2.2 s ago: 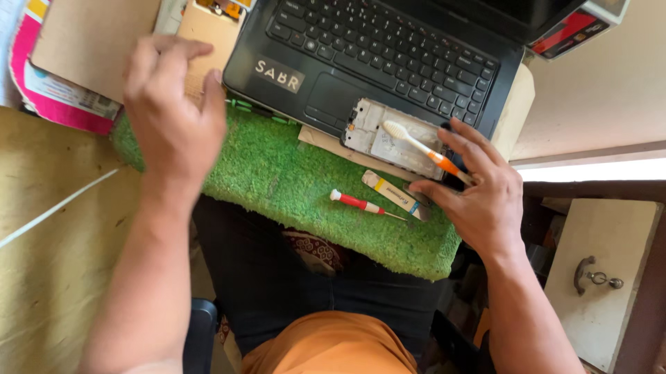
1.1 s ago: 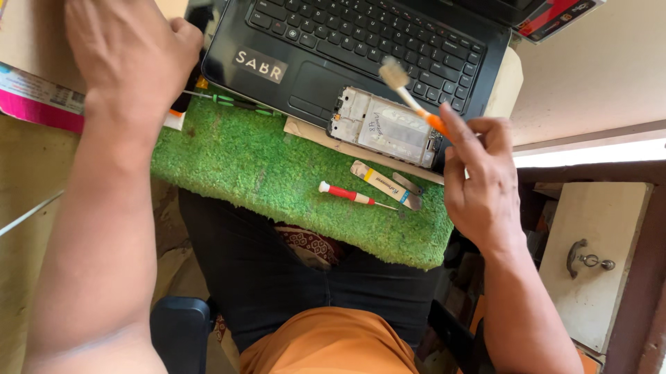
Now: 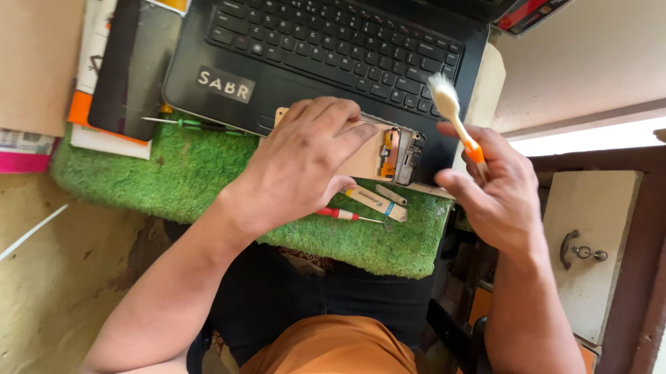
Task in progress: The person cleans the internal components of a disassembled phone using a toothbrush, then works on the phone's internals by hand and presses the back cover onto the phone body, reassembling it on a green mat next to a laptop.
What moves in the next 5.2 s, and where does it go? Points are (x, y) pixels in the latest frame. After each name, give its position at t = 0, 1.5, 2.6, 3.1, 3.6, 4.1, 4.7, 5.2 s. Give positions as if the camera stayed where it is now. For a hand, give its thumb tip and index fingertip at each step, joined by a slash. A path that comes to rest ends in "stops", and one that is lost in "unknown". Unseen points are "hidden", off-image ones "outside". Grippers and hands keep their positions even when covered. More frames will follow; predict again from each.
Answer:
orange and white toothbrush: (469, 144) (358, 237) (422, 126) (373, 103) stops
copper-backed phone panel: (341, 146) (214, 258) (330, 214) (336, 213) (333, 213) (326, 213) stops
grey phone body frame: (401, 155) (290, 240) (386, 225) stops
red and white screwdriver: (341, 214) (333, 204) (342, 142) (342, 142) (341, 136) (449, 245) (435, 251) (375, 155)
flat labelled metal pry tool: (375, 202) (358, 193) (387, 127) (382, 132) stops
left hand: (353, 184)/(374, 125) (227, 303)/(232, 215) (338, 257)/(355, 209) (347, 256)/(355, 205) (347, 251)/(355, 201) (354, 256)/(373, 203) (352, 257)/(361, 220) (354, 252)/(362, 221)
right hand: (430, 175)/(448, 127) (372, 207)/(379, 199) (413, 136)/(417, 109) (369, 127)/(383, 106) (346, 147)/(351, 132) (441, 245)/(431, 223) (424, 252)/(417, 234) (395, 172)/(368, 163)

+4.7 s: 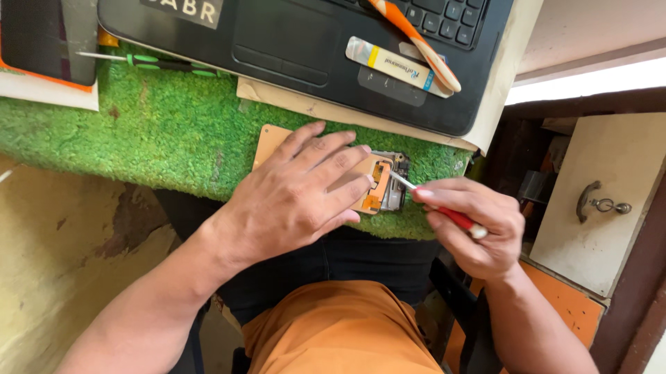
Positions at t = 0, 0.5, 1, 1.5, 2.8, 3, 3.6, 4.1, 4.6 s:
red and white screwdriver: (447, 211) (382, 100) (360, 118) stops
small thin metal blade: (412, 51) (412, 51) (442, 50) (473, 49) (389, 168) (389, 168) (393, 165) (391, 169) (388, 178)
left hand: (353, 218)/(363, 178) (356, 214)/(364, 179) (359, 215)/(362, 180) (357, 214)/(362, 182) (358, 212)/(368, 179) (360, 213)/(367, 180) (357, 212)/(368, 187) (359, 211)/(378, 186) (354, 207)/(373, 191)
right hand: (431, 210)/(426, 191) (403, 122)/(372, 111) (447, 67)/(440, 44) (476, 57)/(476, 54) (399, 174)/(401, 166) (397, 176)/(399, 168) (401, 174)/(405, 160) (401, 175)/(401, 165) (398, 185)/(398, 176)

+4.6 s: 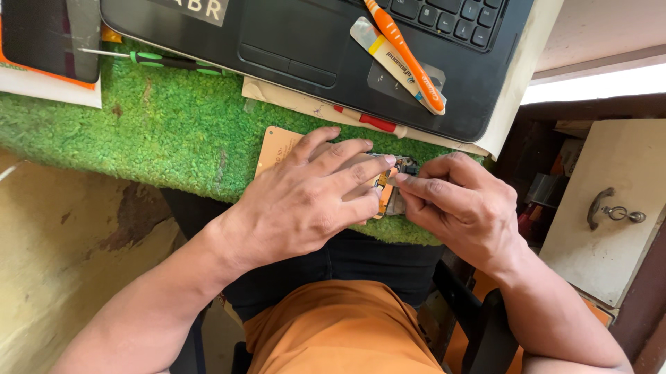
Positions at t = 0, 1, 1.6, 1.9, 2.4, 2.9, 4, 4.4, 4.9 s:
grey phone body frame: (396, 197) (396, 200) (393, 204) (404, 169) (404, 165) (402, 163) (399, 186) stops
small thin metal blade: (394, 180) (392, 183) (392, 184) hidden hidden hidden (436, 147) (448, 145) (462, 143)
left hand: (359, 209)/(379, 193) (361, 216)/(379, 194) (363, 216)/(376, 197) (365, 215)/(377, 193) (364, 217)/(372, 195) (365, 217)/(370, 197) (358, 213)/(364, 198) stops
right hand: (404, 187)/(405, 178) (403, 194)/(402, 180) (398, 190)/(400, 172) (397, 201)/(385, 183) (398, 192)/(389, 172) (392, 197)/(388, 174) (442, 147)/(447, 145) (470, 123)/(477, 127) (470, 157)/(464, 130)

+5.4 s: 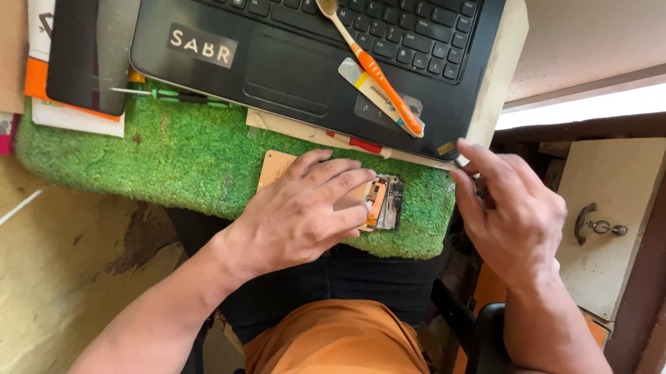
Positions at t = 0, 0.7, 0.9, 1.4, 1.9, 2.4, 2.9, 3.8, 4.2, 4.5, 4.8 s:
grey phone body frame: (390, 204) (389, 215) (387, 217) (386, 216) (388, 216) (388, 215) (387, 217) (390, 198) stops
small thin metal blade: (461, 161) (383, 198) (382, 201) (378, 197) (379, 194) (379, 195) (378, 195) (381, 201) stops
left hand: (352, 230)/(359, 213) (356, 231)/(366, 206) (355, 231)/(366, 208) (353, 231)/(365, 207) (355, 230)/(366, 205) (355, 229)/(366, 205) (355, 232)/(369, 196) (360, 233)/(365, 198) stops
right hand: (455, 171)/(466, 146) (394, 215)/(386, 200) (393, 214)/(383, 201) (390, 209)/(386, 195) (390, 210)/(386, 196) (392, 208)/(388, 196) (389, 206)/(389, 195) stops

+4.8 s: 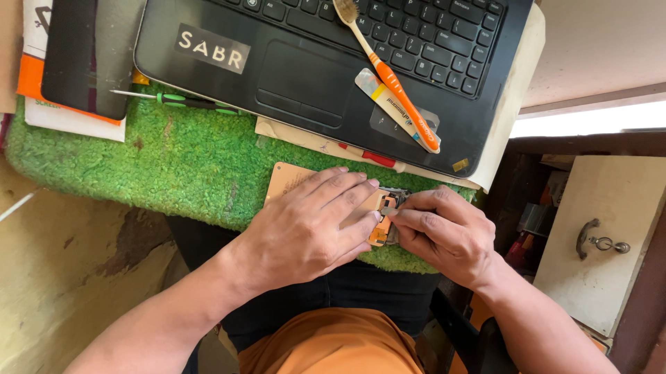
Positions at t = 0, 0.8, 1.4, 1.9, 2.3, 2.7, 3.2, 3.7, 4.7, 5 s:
grey phone body frame: (398, 210) (397, 212) (397, 212) (397, 222) stops

